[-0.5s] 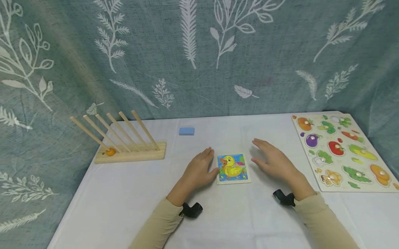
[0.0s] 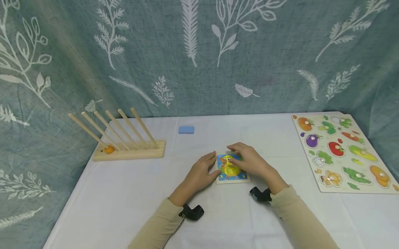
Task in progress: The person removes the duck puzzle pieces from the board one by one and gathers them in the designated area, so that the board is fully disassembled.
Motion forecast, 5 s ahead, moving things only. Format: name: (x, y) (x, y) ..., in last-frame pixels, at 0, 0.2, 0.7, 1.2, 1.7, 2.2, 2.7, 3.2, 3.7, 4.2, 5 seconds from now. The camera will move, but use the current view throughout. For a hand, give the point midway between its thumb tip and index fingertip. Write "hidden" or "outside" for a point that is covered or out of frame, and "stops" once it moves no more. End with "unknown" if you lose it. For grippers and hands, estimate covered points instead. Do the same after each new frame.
blue puzzle piece with orange beak: (221, 159) (221, 159) (221, 158) (221, 158) (225, 152) (247, 140) (251, 136) stops
right hand: (219, 153) (213, 155) (212, 157) (212, 156) (218, 150) (239, 137) (242, 134) (243, 134) (241, 137) (222, 150) (217, 158)

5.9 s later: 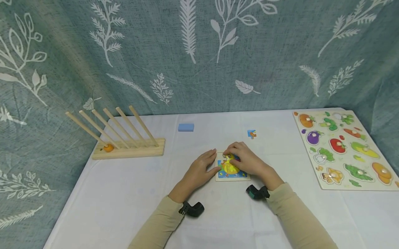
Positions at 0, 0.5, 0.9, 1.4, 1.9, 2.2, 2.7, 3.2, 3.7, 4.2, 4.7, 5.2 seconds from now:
duck head puzzle piece: (229, 157) (230, 156) (231, 156) (243, 144) (266, 132) stops
right hand: (218, 157) (220, 154) (221, 153) (233, 143) (256, 131) (256, 131) (256, 132) (250, 135) (232, 148) (225, 156) (226, 160) (227, 160)

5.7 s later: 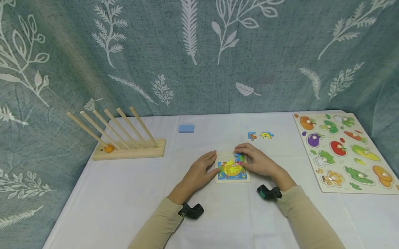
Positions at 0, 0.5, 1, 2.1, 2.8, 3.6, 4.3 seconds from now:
blue and green corner puzzle piece: (239, 158) (239, 158) (241, 157) (281, 135) stops
right hand: (227, 157) (227, 158) (229, 156) (268, 134) (265, 130) (222, 157) (213, 166)

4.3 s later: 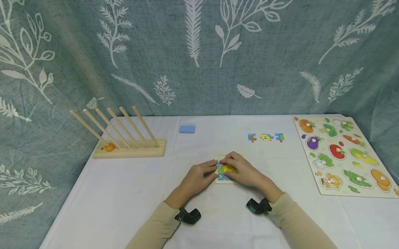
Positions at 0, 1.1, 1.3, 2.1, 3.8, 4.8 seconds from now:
blue and yellow duck chest puzzle piece: (221, 167) (223, 166) (224, 164) (243, 148) (254, 148) (255, 148)
right hand: (213, 166) (214, 164) (215, 162) (235, 147) (241, 145) (221, 163)

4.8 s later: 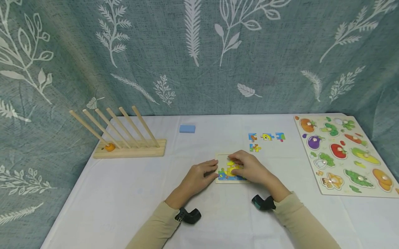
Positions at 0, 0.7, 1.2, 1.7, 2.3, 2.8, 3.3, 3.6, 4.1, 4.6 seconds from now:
yellow duck body puzzle piece: (231, 167) (232, 166) (232, 165) (231, 166) (232, 166) (231, 165) (230, 165) (230, 164) (232, 157) (261, 143)
right hand: (221, 163) (221, 165) (222, 164) (221, 164) (222, 164) (221, 163) (222, 162) (222, 161) (224, 155) (252, 141)

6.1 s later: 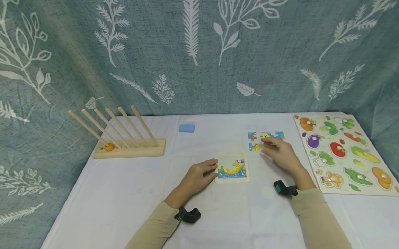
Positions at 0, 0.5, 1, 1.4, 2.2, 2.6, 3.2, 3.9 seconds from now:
pink and yellow duck tail puzzle piece: (240, 165) (240, 165) (239, 165) (238, 166) (239, 164) (264, 147) (281, 147) (280, 147)
right hand: (252, 144) (237, 151) (227, 163) (228, 165) (230, 161) (255, 146) (272, 145) (271, 143)

